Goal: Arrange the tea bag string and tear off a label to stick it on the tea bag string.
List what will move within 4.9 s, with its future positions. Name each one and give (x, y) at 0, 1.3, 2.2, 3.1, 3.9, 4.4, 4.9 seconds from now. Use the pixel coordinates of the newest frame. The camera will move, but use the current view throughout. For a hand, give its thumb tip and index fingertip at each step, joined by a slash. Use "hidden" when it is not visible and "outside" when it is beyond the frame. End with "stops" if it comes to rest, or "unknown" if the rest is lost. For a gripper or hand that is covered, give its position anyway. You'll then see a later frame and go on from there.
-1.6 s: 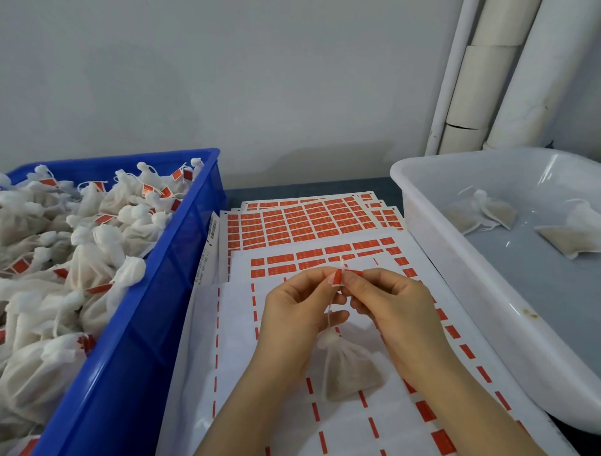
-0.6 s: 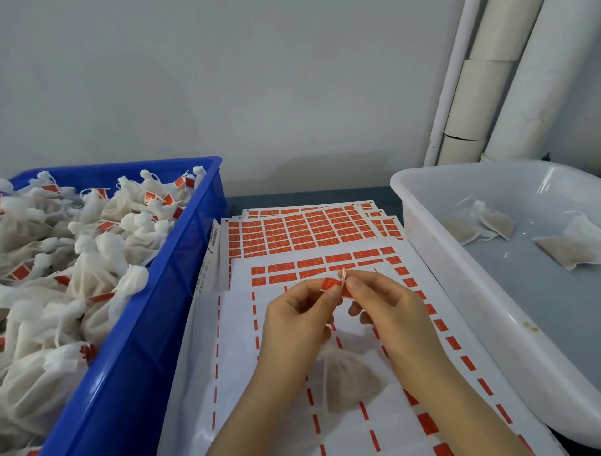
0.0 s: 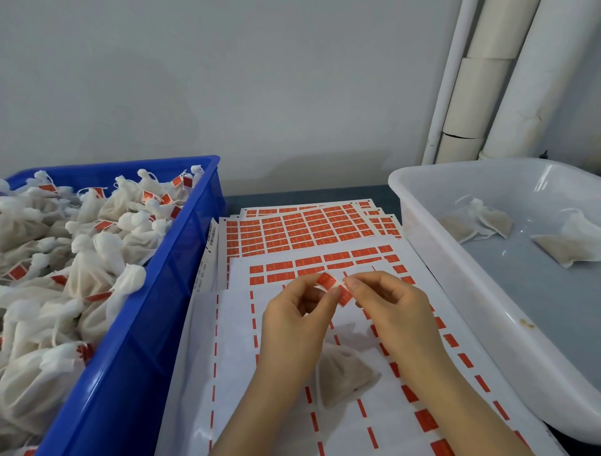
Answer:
left hand: (339, 284)/(334, 268) (344, 292)/(342, 270) (321, 276)/(326, 272) (331, 279)/(334, 276) (329, 281)/(334, 277) (329, 280)/(331, 275) (334, 281)/(339, 283)
right hand: (347, 278)/(351, 279) (350, 283)/(346, 279) (330, 291)/(338, 290) (342, 282)/(345, 288) (338, 280)/(345, 273) (352, 283)/(349, 277) (338, 284)/(339, 283)

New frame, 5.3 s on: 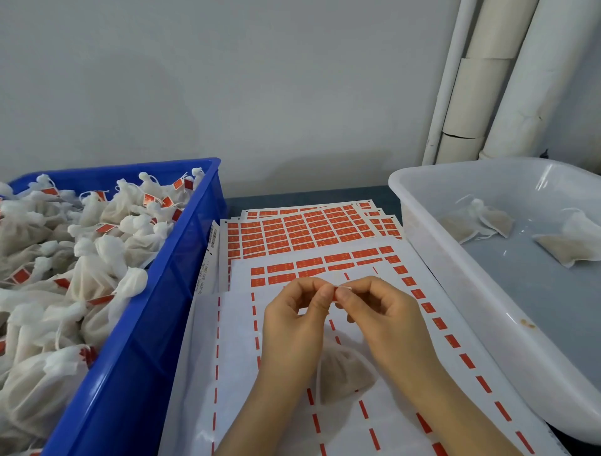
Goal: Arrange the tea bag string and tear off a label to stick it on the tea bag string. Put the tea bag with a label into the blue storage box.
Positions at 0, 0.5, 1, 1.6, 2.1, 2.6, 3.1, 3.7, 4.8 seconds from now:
white drawstring tea bag: (344, 372) (332, 374) (342, 320) (322, 284) outside (10, 229) stops
small red label: (335, 292) (311, 294) (301, 303) (343, 255) hidden hidden hidden hidden hidden
left hand: (330, 280)/(335, 282) (298, 278)/(307, 282) (258, 268)/(254, 261) (315, 264)/(314, 263) outside (115, 250)/(85, 253) (329, 357)/(286, 315) (358, 382)/(303, 325) (356, 381)/(307, 324)
right hand: (340, 294)/(338, 289) (299, 335)/(301, 327) (338, 293)/(327, 287) (345, 281)/(337, 264) (346, 288)/(334, 281) (343, 288)/(334, 282) (354, 284)/(344, 282) (365, 372)/(357, 386) (590, 249)/(586, 233)

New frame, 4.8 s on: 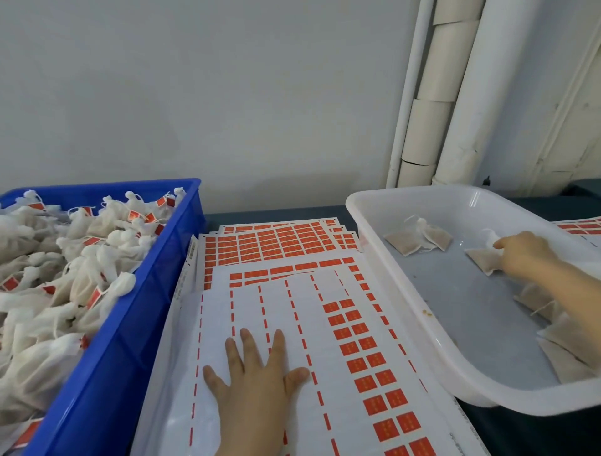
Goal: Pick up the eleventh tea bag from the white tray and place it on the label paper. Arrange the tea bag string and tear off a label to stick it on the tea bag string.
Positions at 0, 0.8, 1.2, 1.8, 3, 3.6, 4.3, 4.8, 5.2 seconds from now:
white drawstring tea bag: (488, 256) (473, 260) (446, 261) (397, 222) (282, 296) (277, 312) (280, 319) (283, 326) (282, 325)
left hand: (310, 370)/(272, 324) (310, 370)/(272, 323) (310, 368)/(273, 322) (303, 299)/(289, 268) (277, 284)/(275, 283) (291, 291)/(288, 282) (285, 292)/(286, 295) (299, 295)/(301, 295) (290, 294)/(290, 292)
right hand: (501, 260)/(500, 247) (476, 262)/(475, 269) (449, 259)/(446, 250) (405, 193)/(397, 190) (287, 289)/(287, 268) (295, 288)/(292, 282) (312, 271)/(309, 274) stops

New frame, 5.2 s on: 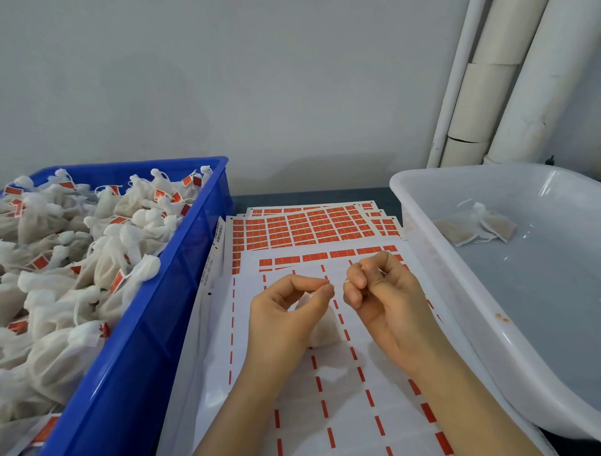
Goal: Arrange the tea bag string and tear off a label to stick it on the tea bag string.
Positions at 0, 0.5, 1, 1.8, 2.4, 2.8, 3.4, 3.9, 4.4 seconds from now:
white drawstring tea bag: (322, 322) (322, 317) (315, 306) (329, 306) (330, 302) (321, 303) (308, 301) (312, 289) (313, 303)
left hand: (330, 286)/(332, 284) (335, 293)/(337, 294) (340, 291)/(327, 270) (348, 299)/(338, 268) (339, 303)/(353, 293) (300, 273)/(331, 294) (296, 262)/(311, 271) (319, 280)/(317, 285) (312, 296)/(316, 300)
right hand: (359, 262)/(351, 264) (369, 260)/(370, 260) (329, 291)/(329, 283) (349, 282)/(357, 272) (340, 289)/(340, 290) (325, 299)/(326, 295) (306, 316)/(302, 307) (319, 305)/(319, 297) (313, 315)/(318, 310)

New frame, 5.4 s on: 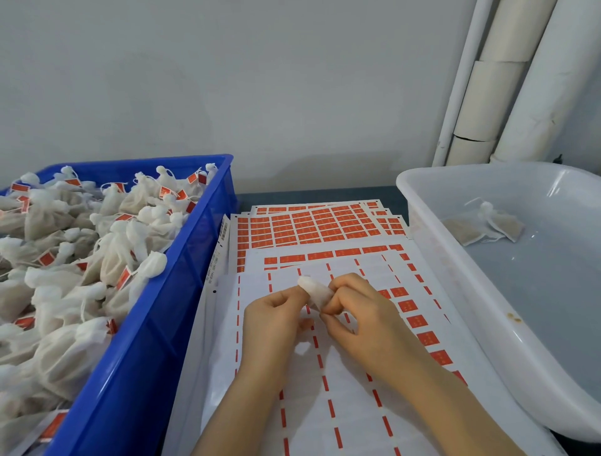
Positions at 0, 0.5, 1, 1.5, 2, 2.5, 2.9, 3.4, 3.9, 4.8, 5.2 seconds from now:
white drawstring tea bag: (318, 296) (318, 298) (320, 304) (333, 315) (335, 314) (330, 322) (325, 323) (326, 327) (329, 338) (331, 310) (347, 319)
left hand: (302, 282)/(310, 287) (307, 277)/(310, 265) (312, 277)/(333, 292) (334, 292)/(352, 305) (337, 288)/(350, 292) (321, 281)/(334, 282) (318, 277)/(324, 273) (329, 280)/(333, 279) (340, 288)/(349, 291) (346, 292)/(348, 278) (362, 302)/(362, 294)
right hand: (317, 318)/(322, 316) (313, 319)/(318, 316) (324, 300)/(328, 301) (335, 293)/(336, 287) (339, 288)/(336, 279) (339, 279)/(329, 279) (328, 290)/(326, 289) (342, 268)/(337, 294) (337, 285)/(333, 297) (358, 268)/(341, 266) (383, 252)/(366, 242)

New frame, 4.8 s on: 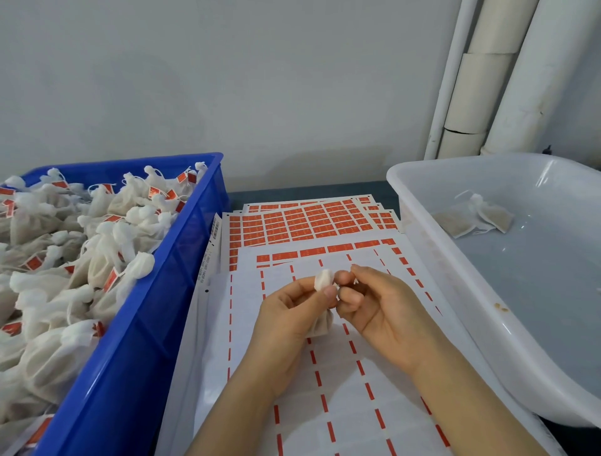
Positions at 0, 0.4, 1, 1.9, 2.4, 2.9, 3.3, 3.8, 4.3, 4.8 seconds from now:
white drawstring tea bag: (322, 306) (338, 313) (339, 318) (334, 346) (351, 375) (338, 378) (337, 376) (333, 367) stops
white sheet of red labels: (334, 359) (334, 359) (334, 359) (334, 359) (334, 359) (334, 359) (334, 359) (351, 351) stops
left hand: (336, 287)/(339, 273) (352, 296)/(352, 288) (358, 300)/(360, 290) (342, 299)/(367, 329) (349, 290)/(369, 294) (337, 290)/(350, 296) (333, 288)/(345, 294) (327, 284)/(343, 294) stops
right hand: (348, 263)/(331, 261) (373, 246)/(356, 237) (390, 240)/(372, 233) (379, 244)/(360, 237) (352, 257)/(345, 273) (384, 277)/(389, 258) (353, 294)/(382, 259) (348, 292)/(370, 260) (363, 285)/(365, 263) (362, 282)/(364, 273)

